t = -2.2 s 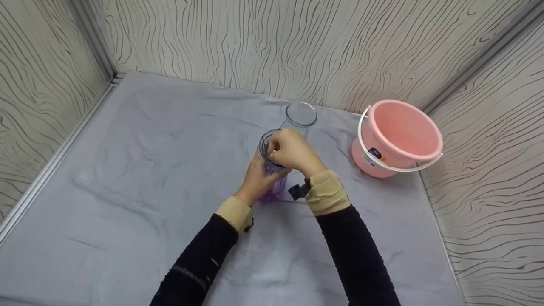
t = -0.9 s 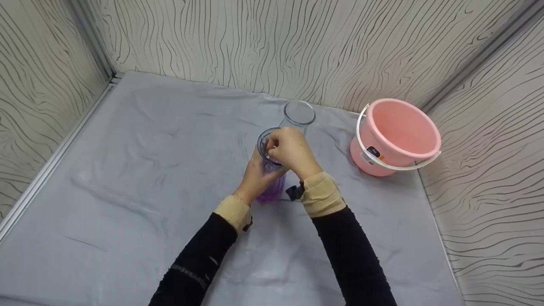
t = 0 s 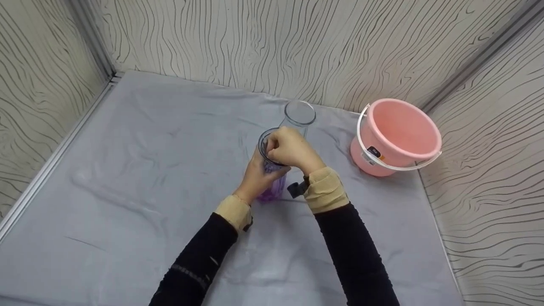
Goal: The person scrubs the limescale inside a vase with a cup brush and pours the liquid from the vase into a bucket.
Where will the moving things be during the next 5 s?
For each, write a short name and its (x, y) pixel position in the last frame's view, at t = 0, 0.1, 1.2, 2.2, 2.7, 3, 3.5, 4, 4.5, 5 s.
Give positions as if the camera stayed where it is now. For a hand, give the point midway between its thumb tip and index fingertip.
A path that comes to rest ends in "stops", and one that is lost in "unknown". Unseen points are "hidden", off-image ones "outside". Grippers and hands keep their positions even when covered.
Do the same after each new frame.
right hand: (281, 162) (280, 162) (279, 155) (281, 154) (281, 157) (280, 160) (277, 157) (274, 146) (276, 141) (287, 133)

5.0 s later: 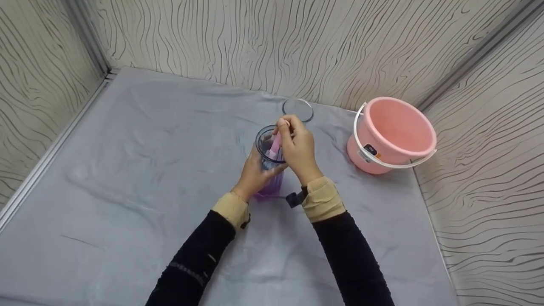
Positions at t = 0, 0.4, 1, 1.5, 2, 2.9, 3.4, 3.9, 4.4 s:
cup brush with pink handle and white sponge head: (275, 150) (279, 148) (295, 144) (295, 145) (301, 143) (319, 139) (314, 141) stops
right hand: (285, 131) (300, 127) (327, 125) (326, 131) (340, 128) (369, 130) (358, 134) (368, 136) (370, 142)

